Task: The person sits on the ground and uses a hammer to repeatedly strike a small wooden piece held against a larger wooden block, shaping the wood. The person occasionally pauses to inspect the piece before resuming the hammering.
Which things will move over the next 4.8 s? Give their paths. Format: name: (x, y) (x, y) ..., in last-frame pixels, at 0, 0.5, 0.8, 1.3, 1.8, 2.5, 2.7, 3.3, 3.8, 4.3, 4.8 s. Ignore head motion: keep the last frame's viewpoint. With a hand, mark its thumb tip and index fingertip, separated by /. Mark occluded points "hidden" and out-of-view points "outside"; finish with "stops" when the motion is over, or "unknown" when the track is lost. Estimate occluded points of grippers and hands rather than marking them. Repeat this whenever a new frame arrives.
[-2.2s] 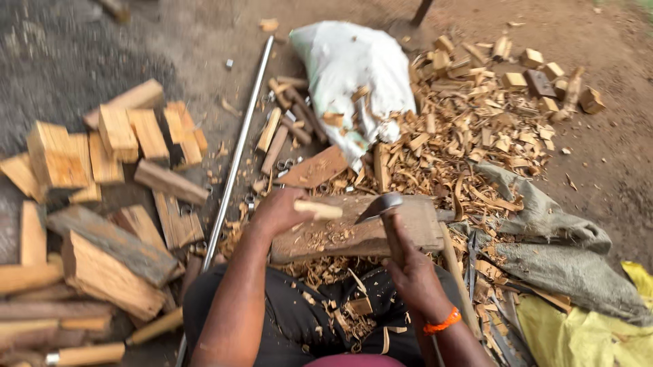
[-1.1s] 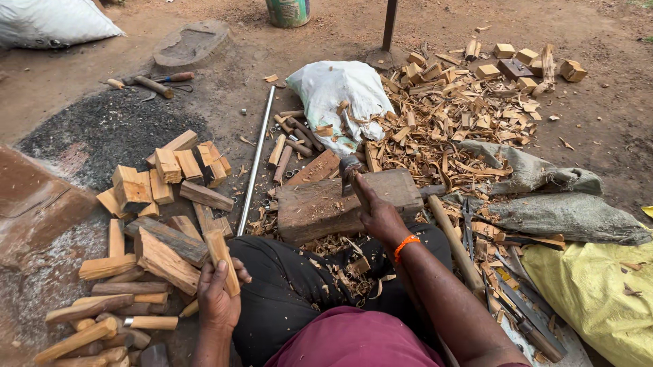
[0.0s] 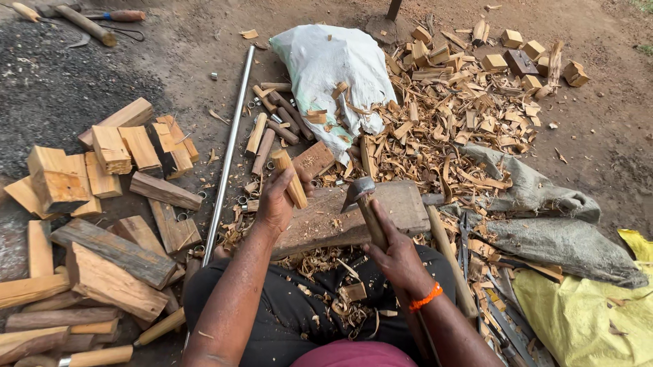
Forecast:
small wooden handle piece: (290, 179) (295, 176) (290, 184) (284, 182) (285, 184) (281, 187) (282, 183) (278, 187) (280, 191) (279, 191) (278, 185)
adze-like hammer with wooden handle: (371, 219) (368, 204) (365, 211) (339, 181) (329, 179) (320, 186) (308, 195) (297, 200) (306, 207) (304, 207) (310, 223)
left hand: (287, 173)/(299, 174) (282, 154)/(300, 165) (284, 160)/(297, 169) (280, 159)/(291, 170) (284, 163)/(291, 169) (280, 164)/(288, 172) (280, 164)/(287, 172) (276, 166)/(284, 174) (276, 167)/(285, 175) (273, 167)/(282, 173) (271, 162)/(284, 172)
right hand: (365, 247)/(376, 199) (360, 227)/(374, 184) (359, 235)/(370, 189) (335, 211)/(338, 152) (322, 210)/(321, 153) (323, 219)/(318, 165) (316, 225)/(308, 174) (307, 231)/(290, 182) (314, 236)/(304, 185) (312, 240)/(301, 188) (316, 247)/(311, 207)

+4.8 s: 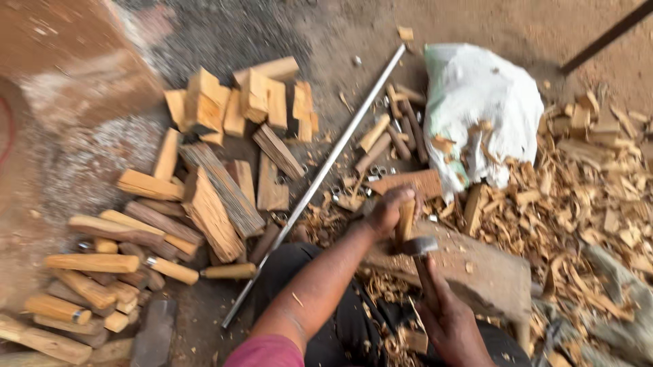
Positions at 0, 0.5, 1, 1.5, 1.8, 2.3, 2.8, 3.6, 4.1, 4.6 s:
left hand: (411, 193)/(417, 208) (384, 171)/(403, 188) (412, 180)/(415, 194) (408, 176)/(417, 199) (412, 175)/(420, 200) stops
right hand: (421, 306)/(434, 261) (420, 315)/(446, 264) (421, 307)/(444, 265) (423, 300)/(446, 264) (423, 301)/(446, 265) (420, 302)/(445, 267) (424, 306)/(446, 271) stops

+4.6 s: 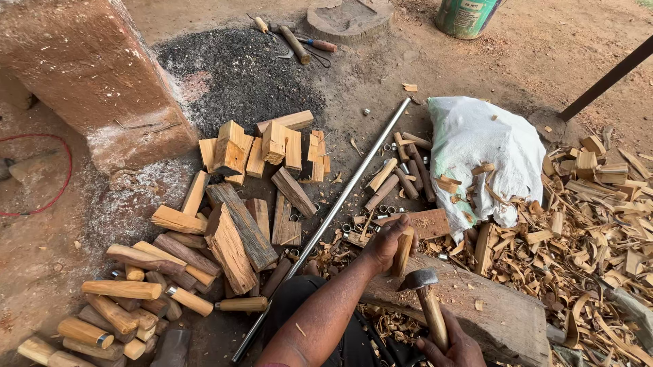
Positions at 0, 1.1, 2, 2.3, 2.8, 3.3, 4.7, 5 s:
adze-like hammer with wooden handle: (431, 310) (428, 313) (428, 319) (431, 322) (437, 291) stops
left hand: (403, 218)/(413, 239) (406, 223)/(415, 241) (395, 212)/(409, 234) (401, 223)/(410, 240) (414, 242)/(416, 248) (412, 242)/(414, 248) (408, 230)/(412, 236) (412, 232)/(413, 236)
right hand: (418, 337)/(440, 305) (415, 336)/(435, 317) (432, 356)/(448, 328) (427, 345)/(439, 295) (434, 314)/(448, 259) (428, 310)/(434, 254) (427, 311)/(431, 266) (436, 322)/(439, 273)

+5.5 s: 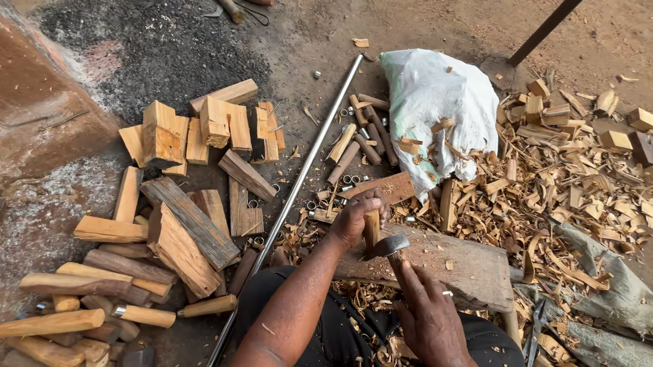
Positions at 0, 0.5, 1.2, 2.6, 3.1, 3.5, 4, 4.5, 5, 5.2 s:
adze-like hammer with wooden handle: (402, 275) (410, 291) (421, 270) (434, 277) (431, 279) (417, 282) (419, 271) (435, 287) stops
left hand: (378, 202)/(380, 209) (362, 199)/(371, 209) (379, 212)/(379, 213) (374, 202)/(376, 218) (367, 195)/(370, 217) (367, 195)/(371, 218) (369, 195)/(373, 205) (360, 178)/(371, 199) stops
right hand: (400, 305)/(406, 258) (412, 335)/(417, 281) (420, 316)/(426, 261) (429, 323)/(438, 265) (425, 324)/(434, 266) (415, 328)/(421, 270) (430, 322)/(421, 266) (432, 326)/(443, 272) stops

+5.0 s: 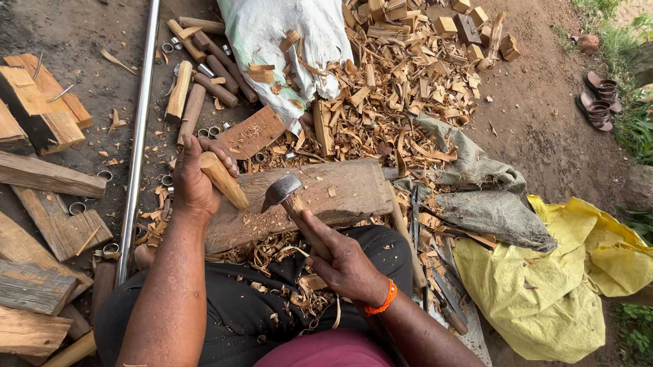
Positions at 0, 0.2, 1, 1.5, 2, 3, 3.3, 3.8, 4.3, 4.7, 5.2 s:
small wooden handle piece: (223, 180) (223, 180) (222, 191) (219, 187) (215, 182) (218, 181) (222, 186) (213, 190) (215, 186) stops
adze-like hammer with wooden handle: (305, 224) (304, 223) (304, 228) (289, 220) (270, 231) (256, 228) (285, 219) (286, 215) (276, 216) (261, 226) (267, 212)
left hand: (185, 140)/(216, 157) (180, 138)/(216, 156) (207, 153)/(226, 170) (211, 150)/(227, 173) (203, 149)/(221, 167) (209, 152)/(219, 163) (215, 156)/(225, 168) (197, 151)/(214, 166) (206, 153)/(212, 165) stops
right hand: (309, 260)/(306, 209) (310, 262)/(308, 210) (305, 265)/(305, 207) (293, 259)/(283, 201) (280, 266)/(260, 213) (278, 261)/(255, 210) (288, 257)/(278, 200) (296, 256)/(286, 197) (288, 253)/(276, 198) (276, 257)/(256, 205) (282, 254)/(269, 196)

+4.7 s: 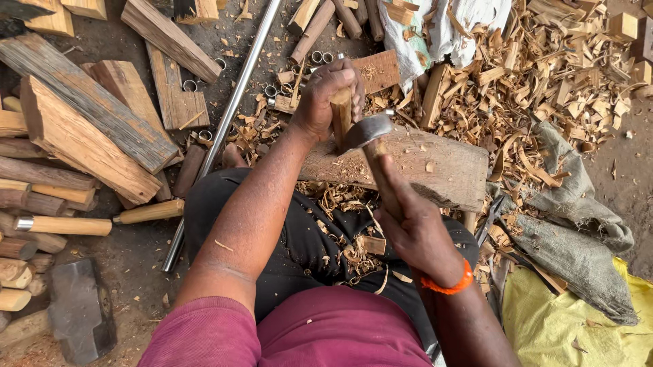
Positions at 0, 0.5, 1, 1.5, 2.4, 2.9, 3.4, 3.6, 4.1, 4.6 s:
small wooden handle piece: (342, 116) (345, 114) (344, 116) (346, 123) (350, 121) (342, 113) (342, 119) (341, 120) (341, 122) (347, 129)
adze-like hammer with wooden handle: (382, 175) (395, 164) (403, 173) (422, 169) (412, 172) (402, 169) (381, 174) (415, 173) (401, 175) (406, 170)
left hand: (349, 77)/(348, 89) (352, 80)/(349, 91) (351, 76)/(350, 87) (359, 87)/(356, 94) (366, 87)/(353, 92) (343, 62)/(353, 89) (352, 82)/(350, 92) (351, 79)/(347, 91) (343, 69)/(355, 97) (361, 92)/(358, 103)
right hand: (378, 212)/(392, 153) (389, 212)/(410, 149) (392, 216)/(413, 153) (405, 212)/(432, 151) (402, 213)/(424, 152) (396, 209)/(409, 152) (385, 214)/(397, 157) (402, 215)/(425, 154) (392, 216)/(408, 158) (402, 213)/(426, 148)

